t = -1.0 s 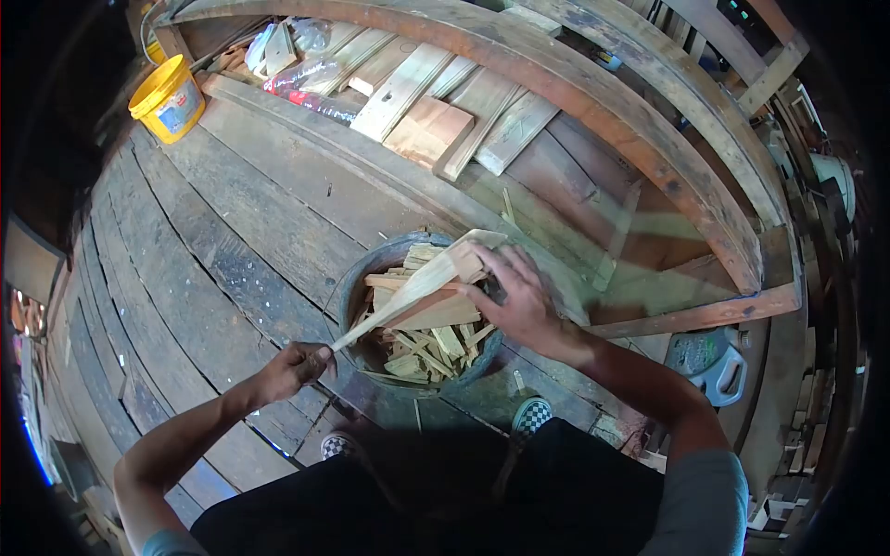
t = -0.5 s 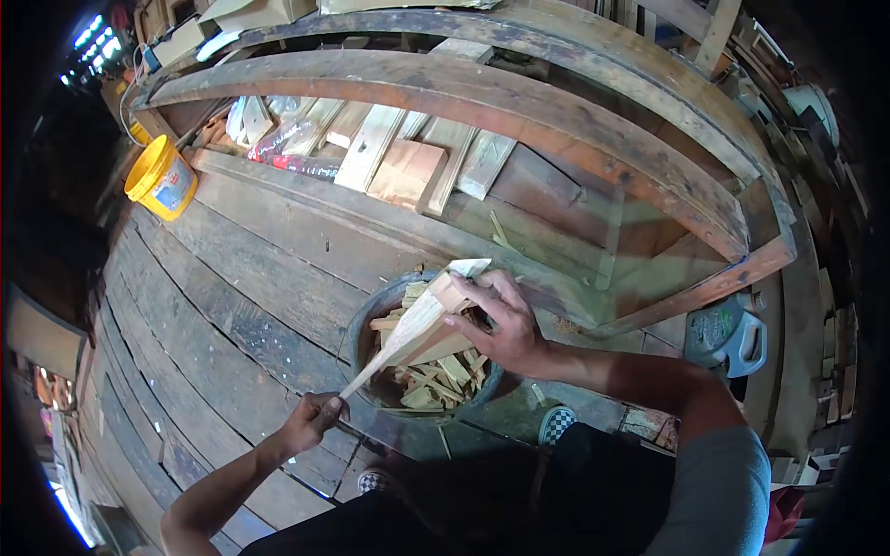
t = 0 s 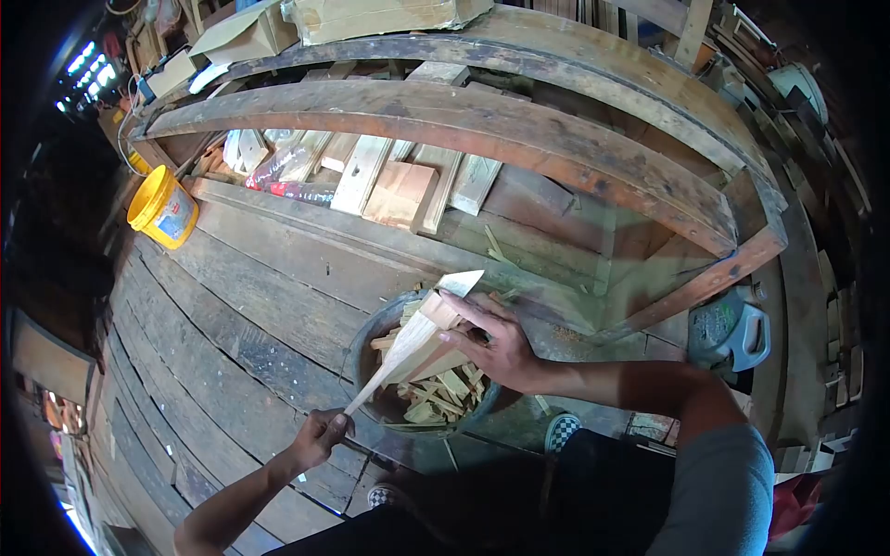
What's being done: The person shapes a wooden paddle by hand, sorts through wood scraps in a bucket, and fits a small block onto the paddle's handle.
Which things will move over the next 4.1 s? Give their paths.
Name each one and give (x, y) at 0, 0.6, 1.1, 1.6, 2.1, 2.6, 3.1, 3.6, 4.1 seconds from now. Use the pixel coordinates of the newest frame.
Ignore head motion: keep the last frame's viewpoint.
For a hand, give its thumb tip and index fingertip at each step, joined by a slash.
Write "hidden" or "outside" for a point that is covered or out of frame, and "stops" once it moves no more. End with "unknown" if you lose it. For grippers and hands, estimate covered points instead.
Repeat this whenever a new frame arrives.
tapered wooden paddle with small block: (414, 338) (400, 352) (407, 367) (391, 373) (392, 372) (330, 370) (337, 383) (334, 331) (413, 236)
grey bucket of wood scraps: (428, 367) (428, 367) (428, 367) (428, 367) (428, 367) (428, 367) (427, 364) (461, 303) (510, 220)
left hand: (342, 416)/(348, 437) (361, 409)/(376, 383) (419, 360)/(424, 353) (404, 353)/(413, 348) (401, 353)/(414, 349) (331, 338)/(344, 337) (325, 348)/(343, 347) (314, 284)/(347, 296) (391, 190)/(419, 199)
right hand: (450, 337)/(445, 294) (437, 351)/(427, 304) (453, 390)/(438, 328) (447, 369)/(440, 337) (441, 368)/(438, 344) (508, 330)/(518, 312) (501, 357)/(494, 355) (537, 257)/(520, 263) (582, 194)/(564, 190)

